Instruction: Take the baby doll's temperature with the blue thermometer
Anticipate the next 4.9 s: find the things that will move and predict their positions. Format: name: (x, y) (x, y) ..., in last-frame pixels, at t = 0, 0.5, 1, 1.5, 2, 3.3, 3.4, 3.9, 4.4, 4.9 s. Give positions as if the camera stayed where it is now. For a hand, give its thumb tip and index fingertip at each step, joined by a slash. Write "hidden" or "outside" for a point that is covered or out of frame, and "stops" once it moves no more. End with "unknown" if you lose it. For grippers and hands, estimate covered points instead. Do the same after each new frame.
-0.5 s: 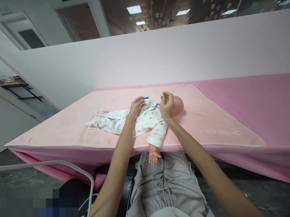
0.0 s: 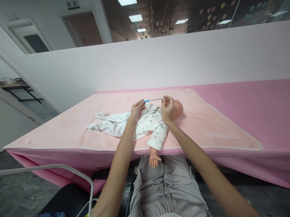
blue-tipped thermometer: (154, 100) (156, 94) (170, 110) (178, 130) hidden (180, 128) stops
left hand: (143, 102)/(144, 100) (149, 107)/(149, 102) (156, 113)/(157, 110) (156, 112)/(156, 111) (153, 109)/(154, 107) (154, 111)/(155, 109) (154, 111)/(155, 109) (154, 111)/(155, 110) (152, 112)/(154, 110) (149, 111)/(153, 111)
right hand: (165, 99)/(165, 97) (151, 87)/(151, 96) (161, 112)/(163, 116) (174, 133)/(175, 129) (158, 114)/(156, 112) (155, 110)/(151, 107) (155, 110)/(151, 107) (157, 111)/(152, 108) (156, 112)/(151, 109) (155, 113)/(151, 110)

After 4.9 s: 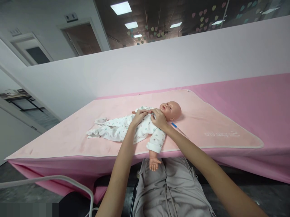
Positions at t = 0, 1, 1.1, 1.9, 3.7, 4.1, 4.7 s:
left hand: (148, 114)/(152, 114) (145, 120)/(146, 119) (144, 120)/(146, 118) (144, 120)/(146, 114) (144, 119)/(144, 114) (142, 119)/(145, 115) (129, 123)/(132, 122)
right hand: (153, 115)/(149, 113) (146, 117)/(145, 118) stops

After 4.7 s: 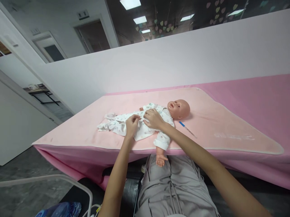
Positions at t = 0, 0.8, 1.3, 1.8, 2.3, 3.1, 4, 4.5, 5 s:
blue-tipped thermometer: (187, 128) (187, 128) (187, 128) (187, 128) (187, 128) (186, 128) (185, 127) (195, 117) (212, 102)
left hand: (137, 119)/(140, 118) (140, 122)/(142, 120) (140, 122)/(142, 120) (140, 121)/(142, 121) (140, 119)/(141, 120) (142, 116)/(141, 111) (155, 107)/(157, 107) stops
right hand: (144, 120)/(145, 118) (144, 118)/(145, 119) (145, 118)/(145, 119) (145, 118)/(145, 119) (144, 118)/(145, 119) (186, 130)/(187, 130) (182, 123)/(181, 127) unknown

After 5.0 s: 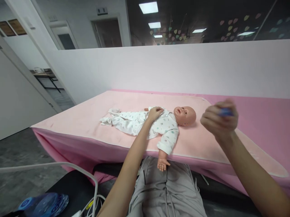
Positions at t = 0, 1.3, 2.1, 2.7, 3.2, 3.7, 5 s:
blue-tipped thermometer: (225, 112) hidden (186, 131) stops
left hand: (162, 110)/(164, 111) (165, 116)/(168, 116) (167, 114)/(168, 112) (166, 113)/(167, 111) (167, 114)/(167, 112) (167, 114)/(167, 113) (156, 118)/(156, 119)

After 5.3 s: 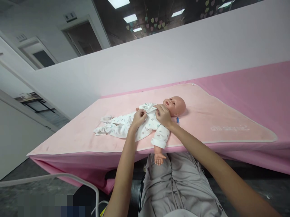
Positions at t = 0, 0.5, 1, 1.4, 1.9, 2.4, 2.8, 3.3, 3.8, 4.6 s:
left hand: (146, 115)/(146, 115) (146, 117)/(148, 115) (146, 119)/(149, 116) (147, 118)/(148, 114) (147, 117)/(149, 114) (147, 116)/(148, 115) (145, 116)/(146, 116) (133, 114)/(139, 121) (136, 120)/(139, 122) (140, 125)/(141, 124)

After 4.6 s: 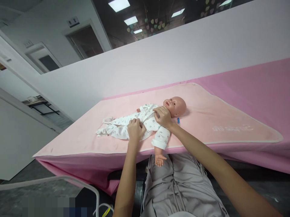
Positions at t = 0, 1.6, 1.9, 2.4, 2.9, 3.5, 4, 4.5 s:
blue-tipped thermometer: (179, 123) (161, 108) hidden hidden hidden hidden hidden hidden
right hand: (157, 113)/(152, 112) (165, 107)/(162, 108) (156, 106)/(153, 104) (154, 107)/(152, 108) (156, 108)/(154, 110) (155, 116)/(155, 114) (155, 127)/(157, 125) (157, 107)/(155, 106)

